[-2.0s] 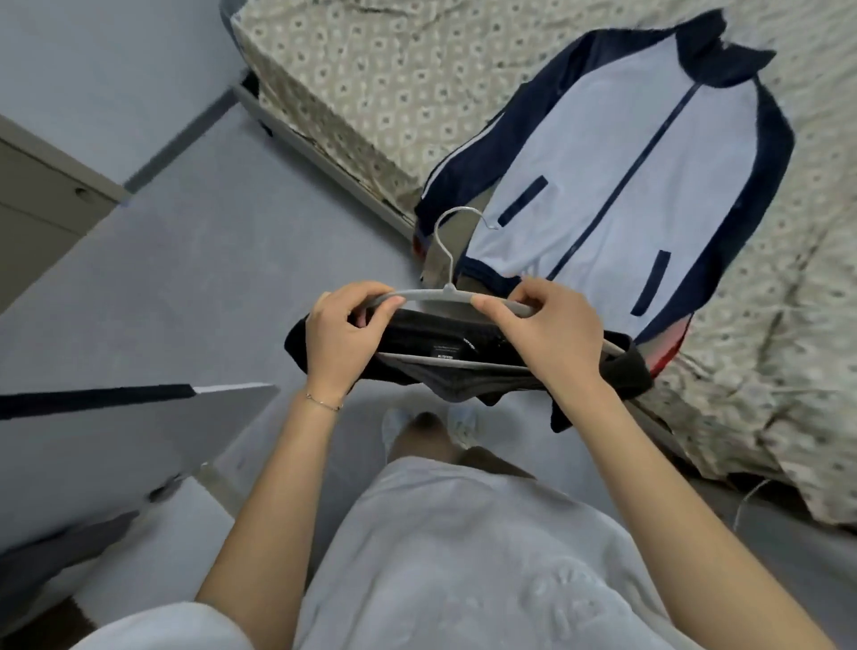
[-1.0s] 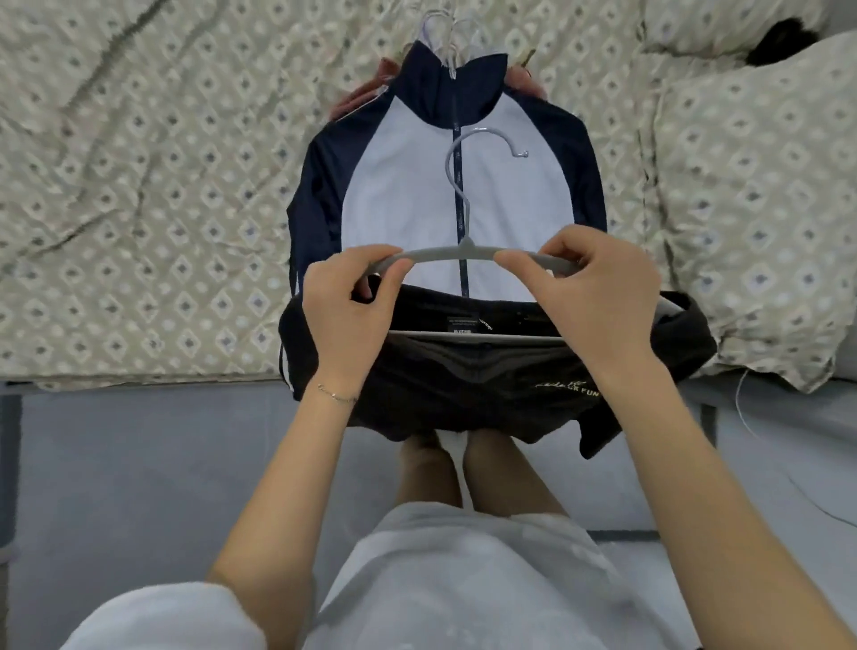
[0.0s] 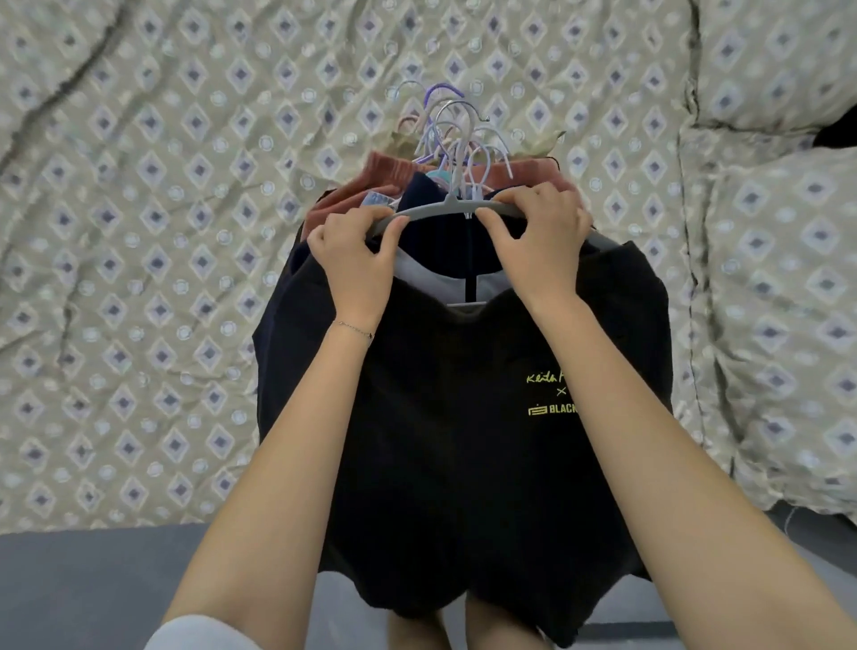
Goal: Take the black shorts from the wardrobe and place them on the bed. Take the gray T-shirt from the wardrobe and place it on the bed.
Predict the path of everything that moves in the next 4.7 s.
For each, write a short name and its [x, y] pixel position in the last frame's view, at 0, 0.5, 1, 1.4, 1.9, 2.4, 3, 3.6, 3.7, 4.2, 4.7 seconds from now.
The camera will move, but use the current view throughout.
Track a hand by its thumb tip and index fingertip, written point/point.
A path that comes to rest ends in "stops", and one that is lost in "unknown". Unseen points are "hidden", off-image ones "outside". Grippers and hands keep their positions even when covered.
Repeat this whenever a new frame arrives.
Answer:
black shorts on gray hanger: [469, 442] [456, 428] [463, 431] [468, 458] stops
left hand: [398, 214]/[395, 214] [388, 231]/[386, 229] [371, 306]/[356, 268] [348, 483]/[304, 437] outside outside outside outside outside outside unknown
right hand: [483, 200]/[495, 198] [463, 221]/[457, 210] [451, 276]/[462, 228] [409, 456]/[418, 384] outside outside outside outside outside unknown

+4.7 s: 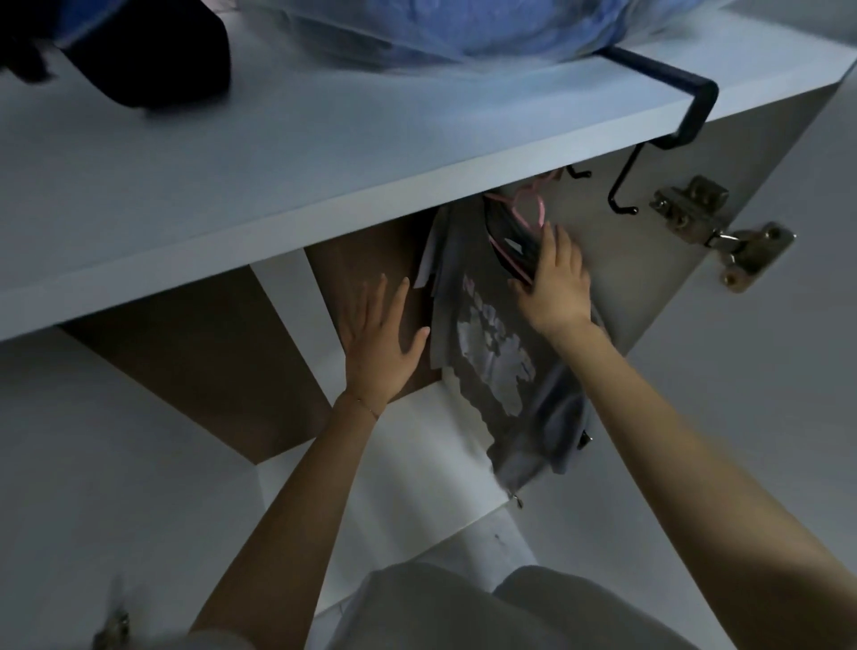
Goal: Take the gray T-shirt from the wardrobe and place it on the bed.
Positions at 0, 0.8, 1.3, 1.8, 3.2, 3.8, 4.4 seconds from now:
gray printed T-shirt on pink hanger: [502, 342] [499, 343] [499, 357] [522, 472] outside outside hidden
left hand: [425, 326]/[404, 284] [417, 328]/[397, 288] [428, 340]/[414, 298] [497, 353]/[495, 309] outside unknown
right hand: [512, 277]/[553, 225] [536, 244]/[529, 259] [545, 267]/[537, 283] [579, 419]/[574, 443] unknown

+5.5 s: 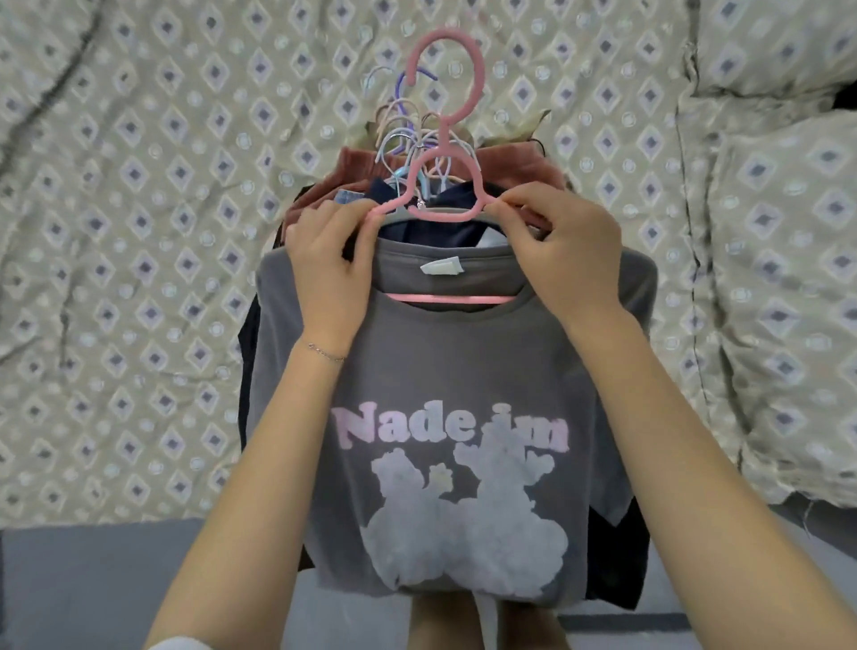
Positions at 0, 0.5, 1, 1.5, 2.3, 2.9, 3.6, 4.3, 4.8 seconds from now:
gray printed T-shirt on pink hanger: [453, 429] [447, 425] [452, 433] [447, 436] [456, 494] outside outside outside outside
left hand: [369, 209]/[375, 206] [365, 262]/[360, 231] [376, 340]/[351, 298] [374, 361]/[350, 317] [358, 364]/[327, 313] outside/[346, 645] outside outside outside
right hand: [494, 194]/[494, 207] [484, 283]/[490, 233] [502, 309]/[521, 249] [503, 271]/[521, 242] [541, 367]/[549, 366] outside/[610, 634] outside outside outside

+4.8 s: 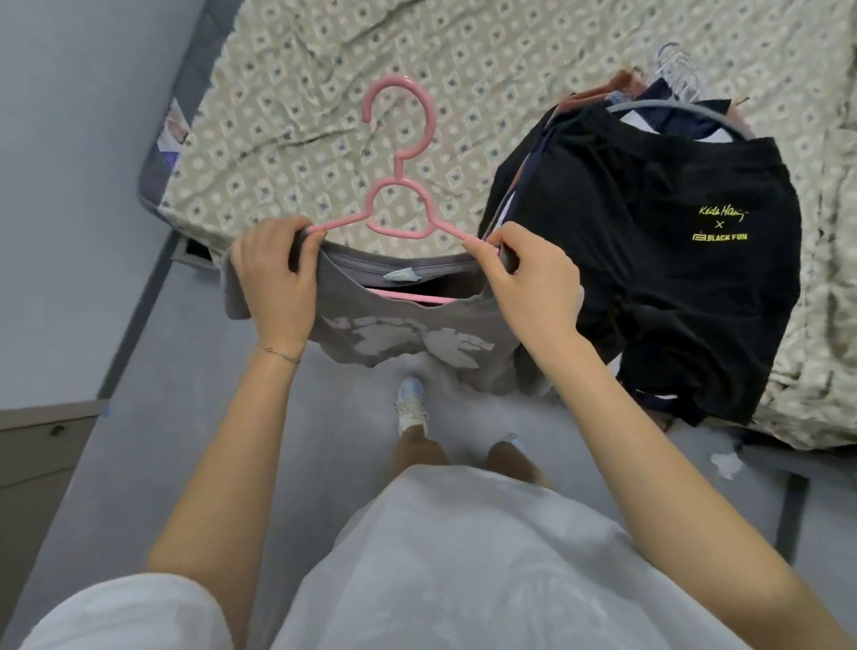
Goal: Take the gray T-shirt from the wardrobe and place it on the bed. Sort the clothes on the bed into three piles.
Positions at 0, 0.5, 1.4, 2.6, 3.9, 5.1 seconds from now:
gray printed T-shirt on pink hanger: [402, 328] [394, 215] [424, 200] [410, 211] [402, 213] [392, 209]
left hand: [310, 224]/[308, 235] [318, 77]/[317, 91] [380, 72]/[378, 82] [370, 141]/[365, 121] [300, 132]/[293, 120] [614, 149]/[608, 121]
right hand: [474, 238]/[492, 266] [462, 98]/[469, 127] [466, 78]/[465, 88] [451, 99]/[459, 87] [429, 158]/[446, 139] [669, 178]/[698, 147]

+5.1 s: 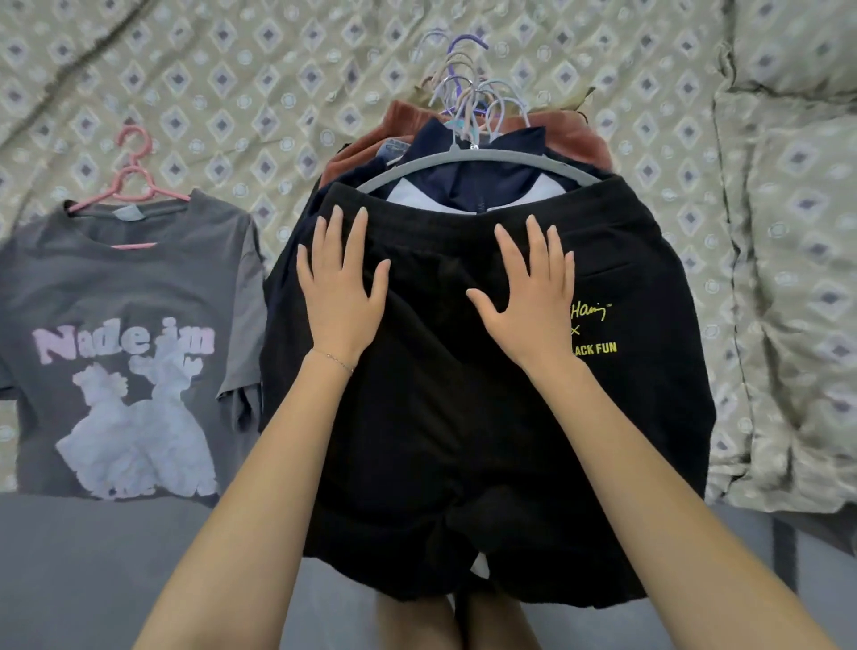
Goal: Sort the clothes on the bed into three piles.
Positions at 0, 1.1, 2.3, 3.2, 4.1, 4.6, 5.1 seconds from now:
black shorts on gray hanger: [482, 395] [483, 424] outside outside outside [792, 384] [796, 380]
left hand: [379, 260]/[357, 215] [381, 262]/[370, 260] outside outside outside [821, 191]/[799, 196] [771, 237]/[757, 209]
right hand: [476, 286]/[504, 227] [614, 262]/[640, 303] outside outside outside outside outside

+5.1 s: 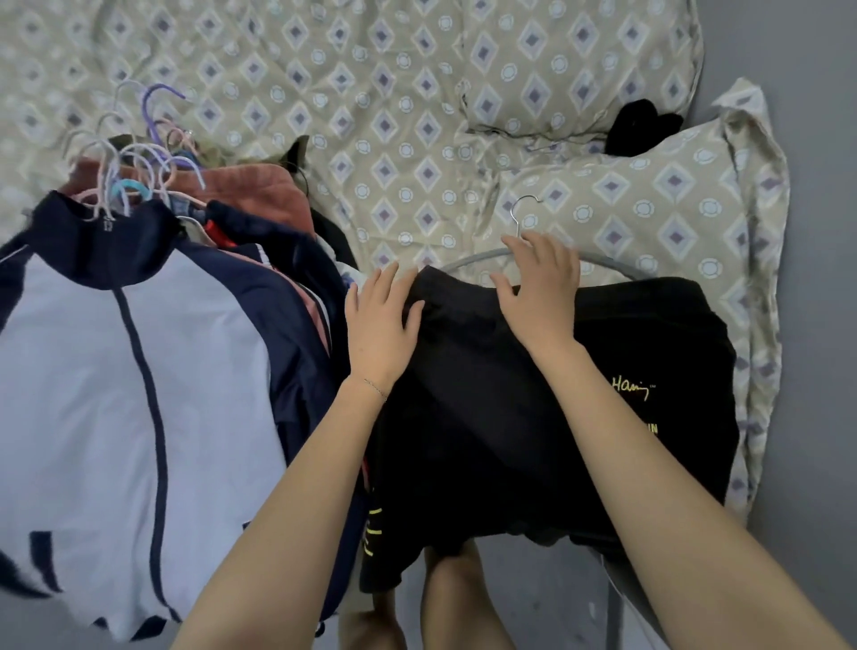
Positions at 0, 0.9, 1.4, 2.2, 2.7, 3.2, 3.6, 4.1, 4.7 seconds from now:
black shorts on gray hanger: [536, 415] [539, 397] stops
navy and white zip jacket on hanger: [147, 415] [147, 415] [147, 415] [165, 407] [110, 466] outside outside outside outside
left hand: [415, 302]/[409, 272] [108, 416]/[95, 368] [82, 338]/[54, 298] [28, 282]/[33, 268] outside outside outside outside outside
right hand: [497, 272]/[507, 240] [170, 417]/[206, 361] [157, 345]/[184, 290] [148, 291]/[188, 237] [87, 337]/[138, 366] outside outside outside outside

